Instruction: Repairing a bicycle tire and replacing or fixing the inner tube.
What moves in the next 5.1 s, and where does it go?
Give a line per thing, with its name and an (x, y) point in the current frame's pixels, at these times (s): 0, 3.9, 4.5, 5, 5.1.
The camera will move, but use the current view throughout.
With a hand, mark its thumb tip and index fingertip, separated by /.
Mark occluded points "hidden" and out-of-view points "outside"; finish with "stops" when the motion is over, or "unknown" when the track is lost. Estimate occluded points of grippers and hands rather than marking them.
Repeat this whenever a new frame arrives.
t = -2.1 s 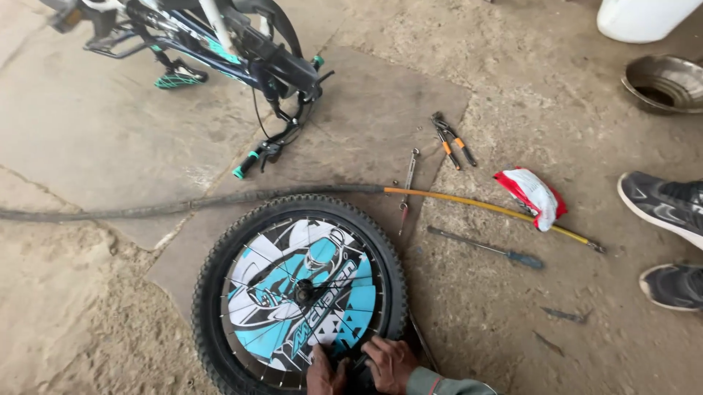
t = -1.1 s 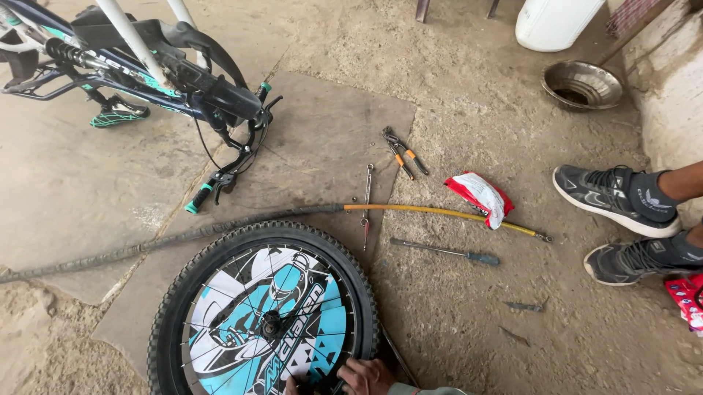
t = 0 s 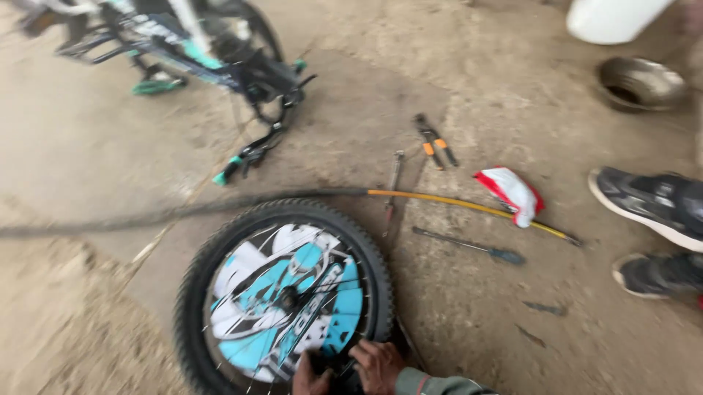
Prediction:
bicycle wheel with knobby tire and blue-white disc: (288, 298) (290, 303) (289, 310) (295, 315) (297, 315)
right hand: (361, 364)/(358, 348) (358, 369)/(360, 354) (355, 380)/(351, 368) (360, 381)/(355, 369) (361, 381)/(357, 369)

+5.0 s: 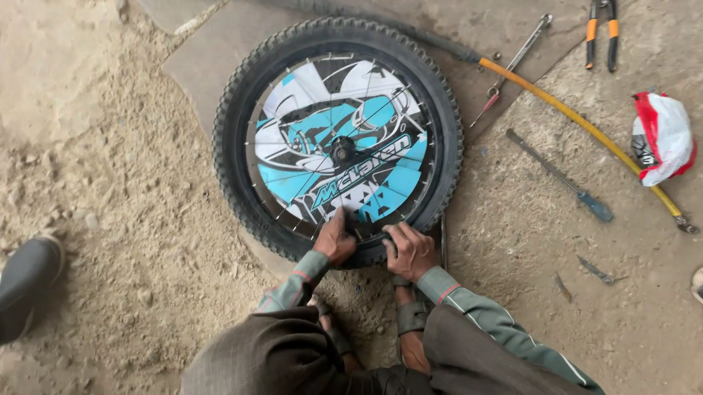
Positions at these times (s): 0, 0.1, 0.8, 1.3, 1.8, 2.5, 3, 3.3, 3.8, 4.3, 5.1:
left hand: (355, 233)/(349, 216) (357, 233)/(350, 216) (355, 237)/(349, 217) (359, 237)/(348, 221) (303, 244)/(265, 235) (299, 248)/(255, 240) (321, 244)/(316, 228) (321, 245)/(316, 234) (317, 245)/(321, 229) (322, 246)/(322, 235) (324, 246)/(323, 239)
right hand: (387, 240)/(387, 229) (388, 240)/(388, 229) (387, 243)/(385, 231) (386, 245)/(385, 233) (373, 247)/(337, 229) (357, 244)/(332, 235) (354, 246)/(331, 233) (354, 245)/(332, 234) (350, 244)/(336, 234) (341, 236)/(333, 229) (343, 234)/(331, 228)

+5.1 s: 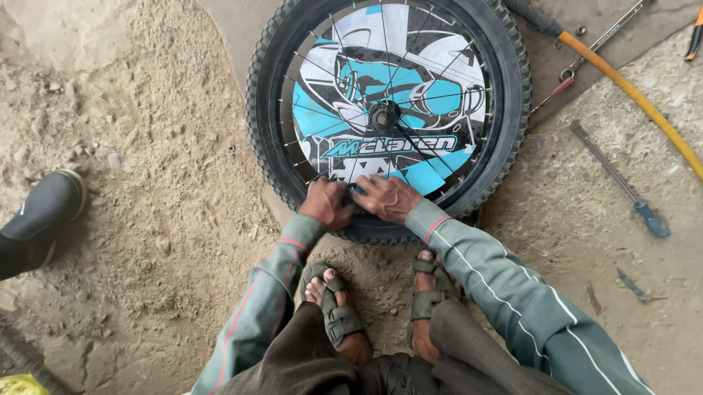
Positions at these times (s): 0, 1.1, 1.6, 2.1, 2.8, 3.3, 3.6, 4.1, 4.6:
left hand: (346, 206)/(345, 199) (349, 203)/(348, 183) (350, 205)/(346, 187) (353, 204)/(349, 188) (352, 203)/(349, 185) (353, 206)/(347, 183) stops

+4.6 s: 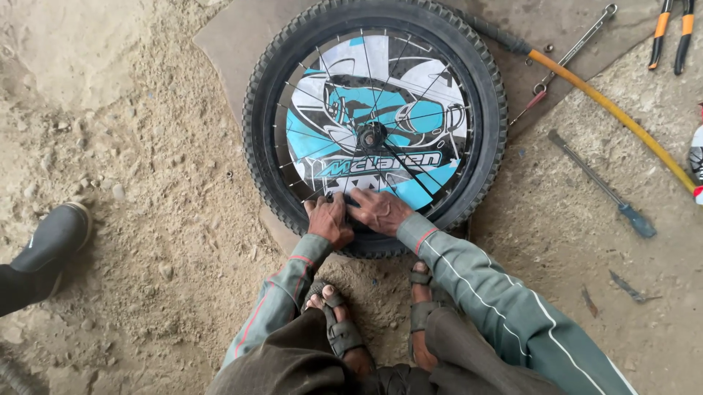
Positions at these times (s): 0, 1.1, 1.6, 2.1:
bicycle wheel with knobby tire and blue-white disc: (371, 137) (376, 126) (377, 122) (382, 117)
left hand: (345, 225)/(339, 202) (326, 227)/(306, 213) (326, 223)/(307, 211) (313, 212)/(309, 198)
right hand: (360, 213)/(348, 206) (347, 217)/(343, 202) (346, 214)/(347, 202) (470, 236)/(493, 219)

